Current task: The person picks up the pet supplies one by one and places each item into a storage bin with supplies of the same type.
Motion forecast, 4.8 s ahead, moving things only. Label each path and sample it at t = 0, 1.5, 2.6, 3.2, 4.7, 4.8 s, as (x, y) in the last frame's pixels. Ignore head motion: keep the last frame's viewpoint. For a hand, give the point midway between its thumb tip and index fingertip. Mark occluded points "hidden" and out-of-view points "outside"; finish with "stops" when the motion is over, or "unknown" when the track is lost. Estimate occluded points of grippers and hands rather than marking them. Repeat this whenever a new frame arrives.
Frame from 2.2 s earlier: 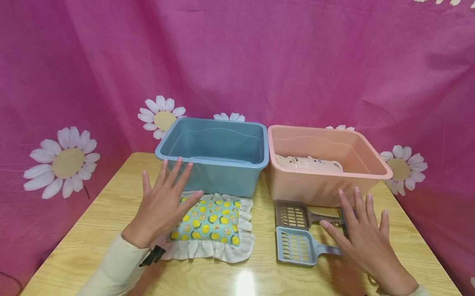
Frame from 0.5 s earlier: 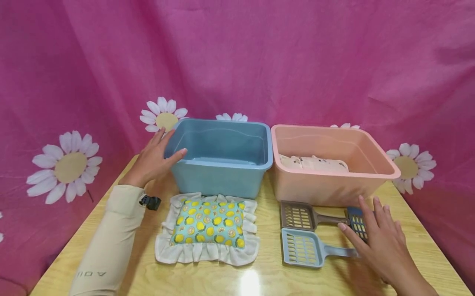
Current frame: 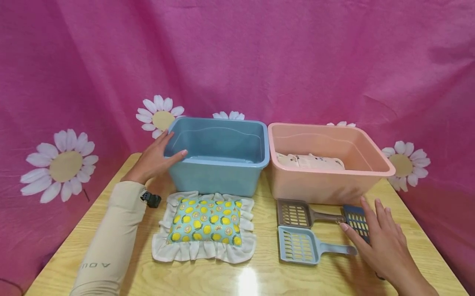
dark blue litter scoop: (358, 224) (358, 224) (358, 224) (358, 224) (376, 221) (378, 223)
right hand: (350, 209) (367, 226) (376, 239) (373, 240) (386, 235) (387, 237)

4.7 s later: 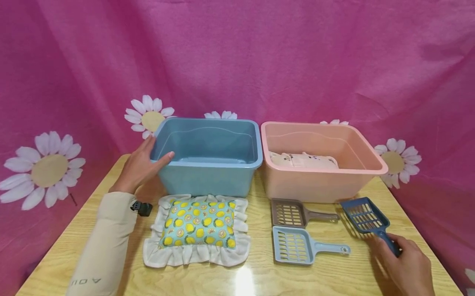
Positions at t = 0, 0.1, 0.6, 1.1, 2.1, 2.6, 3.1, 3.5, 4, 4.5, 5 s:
dark blue litter scoop: (370, 222) (371, 223) (364, 226) (356, 225) (343, 215) (333, 200) (318, 186) (309, 175) (297, 163) (281, 149) (270, 141)
right hand: (379, 233) (380, 234) (376, 238) (369, 235) (363, 225) (354, 213) (339, 198) (330, 187) (318, 175) (302, 160) (291, 149)

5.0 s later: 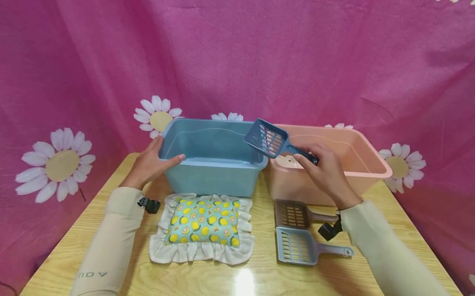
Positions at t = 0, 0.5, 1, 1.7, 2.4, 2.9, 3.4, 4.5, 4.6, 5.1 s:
dark blue litter scoop: (276, 142) (268, 134) (256, 129) (236, 128) (222, 133) (221, 135) (220, 139) (222, 151) (222, 151) (218, 161)
right hand: (296, 151) (287, 145) (274, 141) (256, 137) (242, 138) (241, 139) (239, 142) (238, 147) stops

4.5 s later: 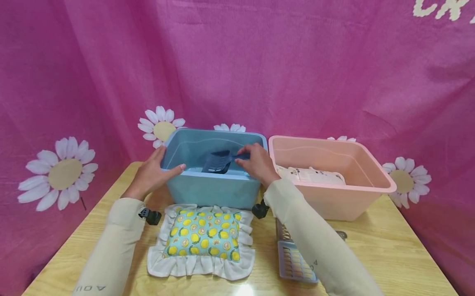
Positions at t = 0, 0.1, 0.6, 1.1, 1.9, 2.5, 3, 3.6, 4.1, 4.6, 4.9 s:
dark blue litter scoop: (224, 160) (224, 161) (219, 170) stops
right hand: (240, 157) (239, 158) (238, 156) (237, 155) (248, 144) (270, 165) (291, 183) (306, 203) (313, 208) (321, 209) (324, 211)

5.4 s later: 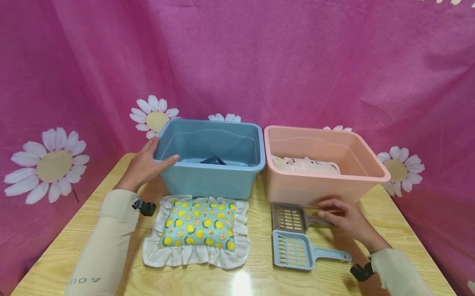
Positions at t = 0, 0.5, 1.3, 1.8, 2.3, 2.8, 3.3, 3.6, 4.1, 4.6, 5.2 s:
right hand: (317, 206) (319, 211) (316, 215) (315, 216) (315, 217) (314, 217) (314, 217) (314, 216) (317, 216) (319, 214) (319, 212)

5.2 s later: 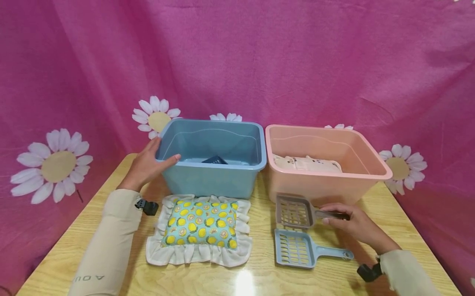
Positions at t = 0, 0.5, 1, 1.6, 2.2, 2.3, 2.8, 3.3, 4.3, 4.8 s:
brown litter scoop: (306, 213) (302, 212) (301, 212) (295, 209) (293, 204) (294, 203) (292, 191) (289, 178) (278, 161) (276, 156)
right hand: (321, 211) (319, 209) (318, 209) (314, 207) (313, 203) (314, 201) (312, 191) (308, 181) (298, 166) (296, 162)

